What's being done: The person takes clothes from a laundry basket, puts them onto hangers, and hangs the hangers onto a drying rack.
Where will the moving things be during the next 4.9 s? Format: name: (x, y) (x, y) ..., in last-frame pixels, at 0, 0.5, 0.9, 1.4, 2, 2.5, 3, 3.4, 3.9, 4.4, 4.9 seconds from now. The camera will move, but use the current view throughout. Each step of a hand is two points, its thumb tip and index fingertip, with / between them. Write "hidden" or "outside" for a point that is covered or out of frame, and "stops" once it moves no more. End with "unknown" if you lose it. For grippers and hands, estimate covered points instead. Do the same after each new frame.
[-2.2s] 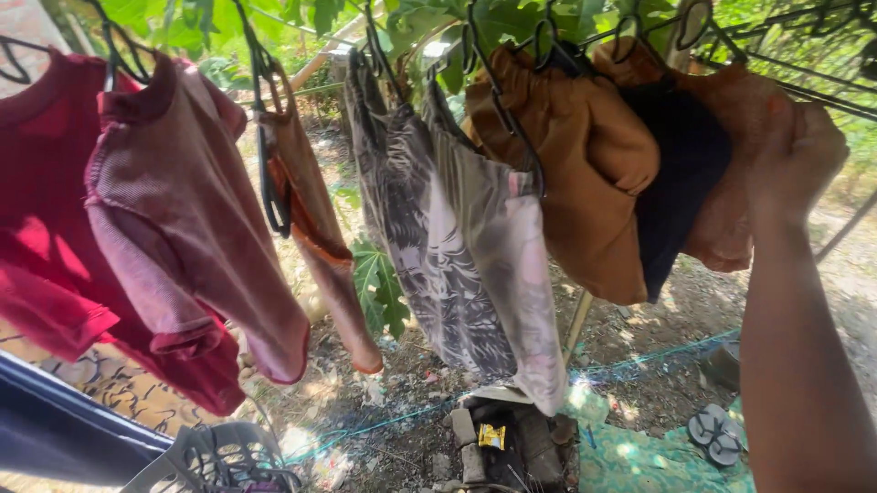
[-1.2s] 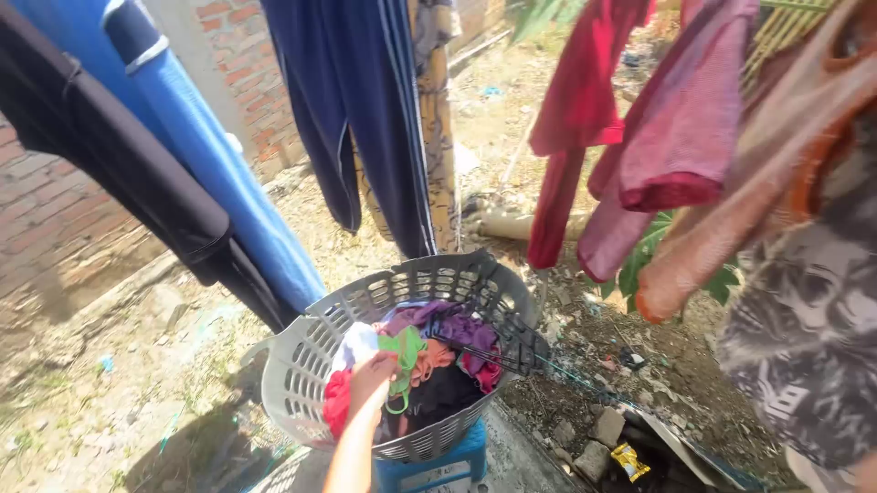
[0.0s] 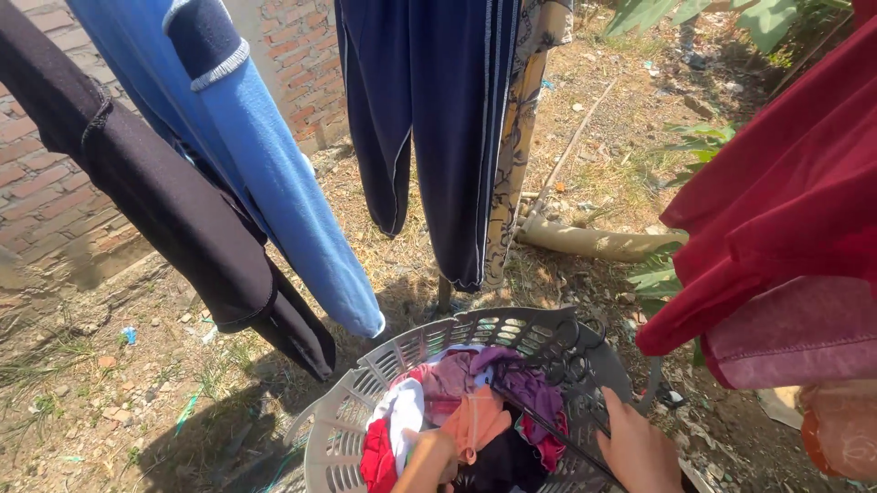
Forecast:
mauve shorts with red waistband: (447, 375) (449, 381) (463, 396) outside outside (493, 455) (461, 453) (470, 447) outside (475, 487) (471, 478)
black hanger with ring neck: (562, 408) (593, 398) (534, 397) (449, 347) (419, 353) (501, 278) (515, 307) (538, 314) (513, 299) (451, 363) (467, 366)
small green garment: (451, 437) (443, 479) stops
left hand: (456, 473)/(450, 459) (436, 406)/(436, 398) (432, 379)/(435, 365) (484, 460)/(495, 433) (460, 424)/(464, 422) (424, 431)/(433, 418) (373, 379)/(388, 365) (386, 387)/(399, 364) (439, 424)/(454, 391) (432, 387)/(429, 351) (353, 366)/(339, 367)
right hand: (602, 440)/(610, 389) (625, 449)/(633, 434) (590, 428)/(589, 422) (513, 420)/(504, 399) (493, 432)/(492, 390) (531, 363)/(543, 338) (549, 382)/(558, 361) (535, 387)/(554, 375) (553, 393)/(540, 382) (518, 421)/(517, 411) (539, 388)/(545, 370)

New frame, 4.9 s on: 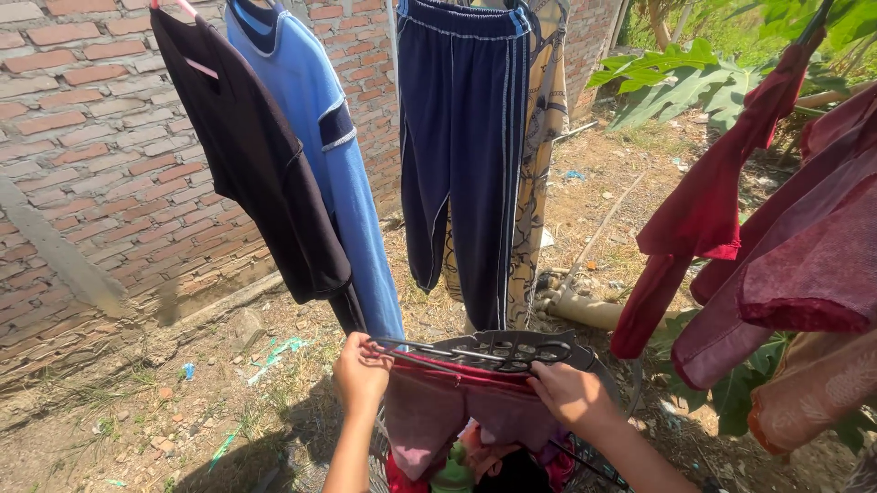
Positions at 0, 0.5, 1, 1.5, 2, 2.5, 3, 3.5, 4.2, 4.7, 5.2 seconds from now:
mauve shorts with red waistband: (463, 408) (474, 383) (492, 387) (498, 394) (451, 398) (429, 382) (508, 367) (585, 402) outside outside hidden
black hanger with ring neck: (473, 356) (483, 345) (506, 343) (485, 354) (422, 338) (423, 319) (514, 297) (633, 332) outside outside hidden
left hand: (385, 352)/(375, 350) (384, 327)/(377, 329) (418, 340)/(412, 335) (459, 369)/(457, 339) (416, 344)/(406, 348) (420, 327)/(410, 327) (406, 357)/(395, 325) (446, 393)/(451, 384) (581, 403)/(581, 393) unknown
right hand: (530, 379)/(537, 367) (559, 365)/(553, 353) (557, 361)/(550, 343) (522, 370)/(518, 354) (544, 369)/(536, 364) (545, 347)/(545, 314) (609, 345)/(601, 338) (774, 414)/(760, 391) outside unknown

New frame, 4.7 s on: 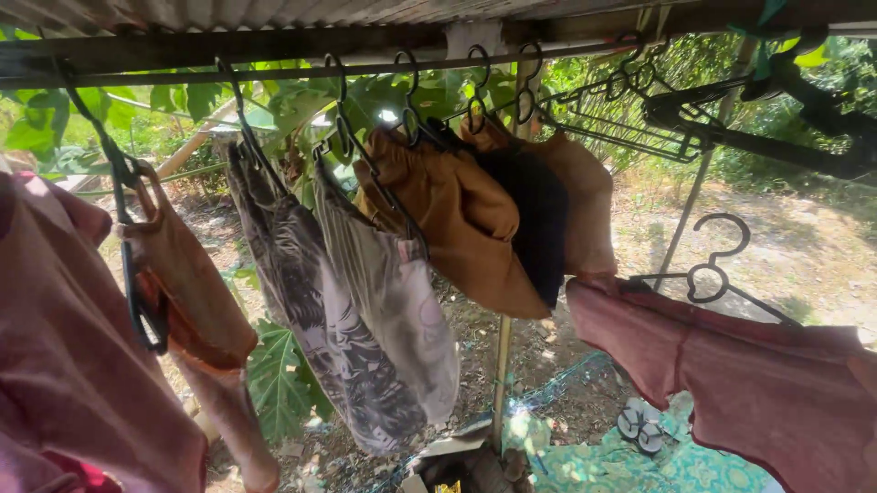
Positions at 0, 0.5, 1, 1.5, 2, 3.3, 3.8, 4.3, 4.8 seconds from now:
mauve shorts with red waistband: (602, 368) (704, 290) (609, 180) hidden hidden hidden hidden hidden hidden
black hanger with ring neck: (591, 279) (661, 198) (561, 90) hidden hidden hidden hidden hidden hidden

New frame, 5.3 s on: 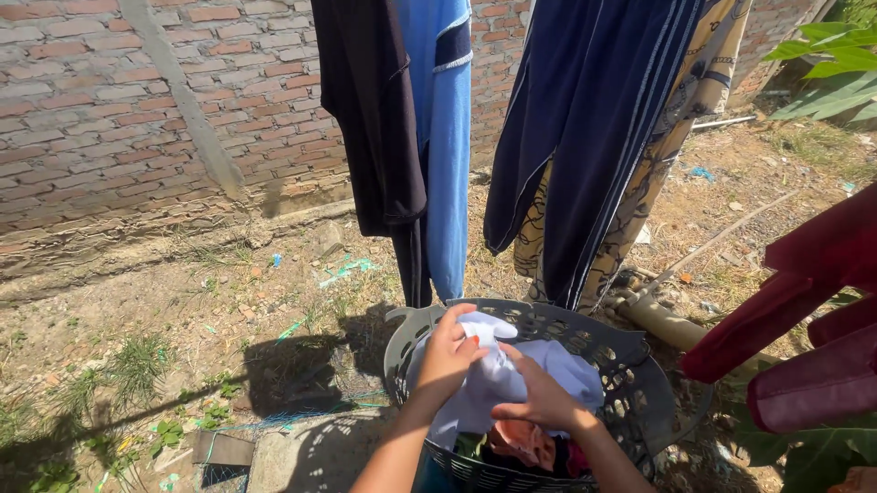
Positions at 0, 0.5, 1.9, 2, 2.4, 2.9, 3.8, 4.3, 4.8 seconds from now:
white collared shirt: (507, 377) (539, 353) (512, 401) (525, 391) (550, 387) (553, 387) (529, 368) (496, 283) (472, 358)
left hand: (473, 341)/(467, 304) (490, 413)/(489, 362) (493, 384)/(490, 343) (499, 416)/(478, 334) (526, 410)/(526, 359) (509, 405)/(512, 371) (454, 339)/(464, 326) (332, 199)/(347, 160) (387, 341)/(396, 334)
right hand: (501, 400)/(509, 360) (596, 302)/(570, 289) (543, 349)/(526, 349) (566, 330)/(546, 333) (629, 311)/(621, 326) (616, 298)/(612, 318) (547, 303)/(541, 284) (616, 201)/(618, 167) (551, 313)/(544, 303)

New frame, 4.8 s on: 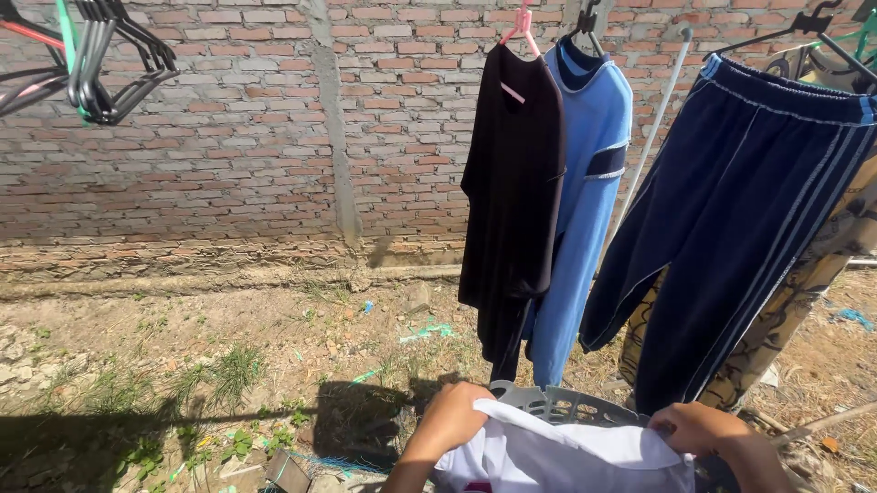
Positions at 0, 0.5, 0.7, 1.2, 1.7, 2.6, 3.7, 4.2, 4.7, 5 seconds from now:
white collared shirt: (569, 455) (463, 404) (489, 386) (409, 320) (301, 343) (257, 351) (315, 362) (328, 370) (315, 391) (317, 394)
black plastic hanger: (144, 62) (144, 62) (144, 62) (144, 62) (144, 62) (201, 39) (293, 46) (331, 45) (351, 26) (400, 149)
green plastic hanger: (68, 55) (68, 55) (68, 55) (68, 55) (68, 55) (97, 46) (130, 67) stops
bunch of black hangers: (110, 66) (110, 66) (110, 66) (110, 66) (110, 66) (144, 34) (236, 39) (226, 71) stops
left hand: (486, 409)/(494, 405) (388, 325)/(399, 314) (352, 320)/(363, 309) (171, 270)/(165, 261) (213, 289)/(226, 277) (257, 348)/(263, 333) (308, 359)/(316, 350) (319, 362)/(327, 356) (308, 366)/(317, 360) (309, 348)/(319, 344)
right hand: (658, 431)/(649, 417) (542, 452)/(536, 428) (592, 356)/(579, 355) (535, 273)/(526, 255) (359, 304)/(353, 275) (179, 60)/(175, 63) (279, 62)/(277, 70) (345, 53)/(340, 67) outside (459, 196)/(445, 200)

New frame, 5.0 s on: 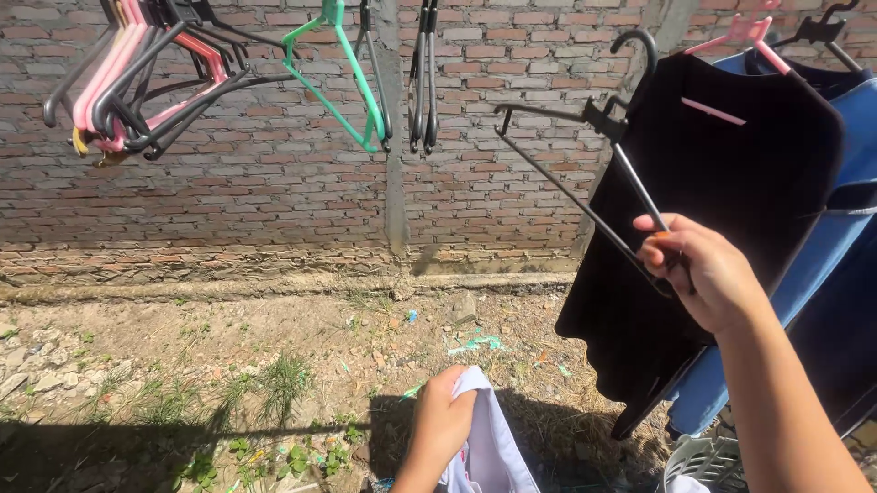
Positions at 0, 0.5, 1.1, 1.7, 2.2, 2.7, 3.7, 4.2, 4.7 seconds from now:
white collared shirt: (486, 438) (472, 450) (556, 460) (548, 475) (560, 454) (561, 436) (557, 420) (558, 411) (524, 382)
black plastic hanger: (603, 171) (638, 438) (625, 419) (620, 414) (525, 407) (538, 379) (561, 333) (568, 313) (533, 296)
left hand: (472, 386)/(477, 380) (483, 335)/(482, 337) (608, 415)/(602, 376) (558, 407)/(566, 376) (496, 437)/(494, 397) (510, 393)/(493, 377) (536, 366)/(516, 356) (454, 330)/(449, 327) (401, 292)/(389, 288)
right hand: (669, 225)/(643, 228) (742, 485)/outside (662, 457)/(648, 470) (586, 487)/(581, 440) (611, 388)/(598, 386) (574, 399)/(576, 386) (636, 346)/(646, 341) (653, 336)/(664, 333) (661, 348)/(655, 344)

